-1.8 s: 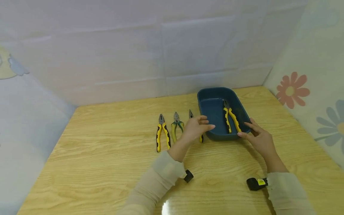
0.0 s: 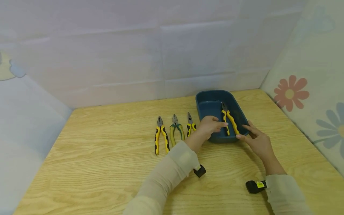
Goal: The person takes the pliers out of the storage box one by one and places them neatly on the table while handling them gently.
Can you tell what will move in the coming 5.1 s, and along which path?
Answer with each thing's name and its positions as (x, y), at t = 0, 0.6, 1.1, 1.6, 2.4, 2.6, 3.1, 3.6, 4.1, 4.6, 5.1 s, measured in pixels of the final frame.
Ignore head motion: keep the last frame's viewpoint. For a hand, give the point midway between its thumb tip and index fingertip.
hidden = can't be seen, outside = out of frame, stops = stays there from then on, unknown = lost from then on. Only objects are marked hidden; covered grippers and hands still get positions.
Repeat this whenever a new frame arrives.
yellow and black combination pliers: (227, 117) (227, 117) (227, 117) (227, 117) (228, 117) (227, 117) (227, 117) (228, 117) (228, 118) (227, 114) (222, 107)
left hand: (228, 121) (229, 121) (230, 120) (231, 121) (229, 123) (230, 123) (236, 126) (236, 127) (236, 131) (233, 127) (226, 118)

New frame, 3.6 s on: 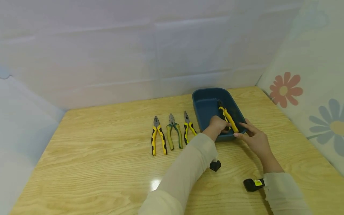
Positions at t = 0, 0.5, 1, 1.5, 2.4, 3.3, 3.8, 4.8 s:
yellow and black combination pliers: (226, 115) (225, 116) (224, 112) (219, 106) (218, 108) (205, 118) (196, 123) (172, 128)
left hand: (234, 125) (233, 129) (231, 125) (223, 116) (226, 124) (210, 134) (196, 138) (175, 144)

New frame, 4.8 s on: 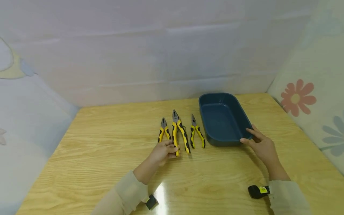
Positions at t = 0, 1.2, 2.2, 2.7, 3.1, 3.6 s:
yellow and black combination pliers: (178, 130) (156, 133) (146, 135) stops
left hand: (181, 145) (159, 147) (147, 148) (148, 148) (149, 149) (146, 149)

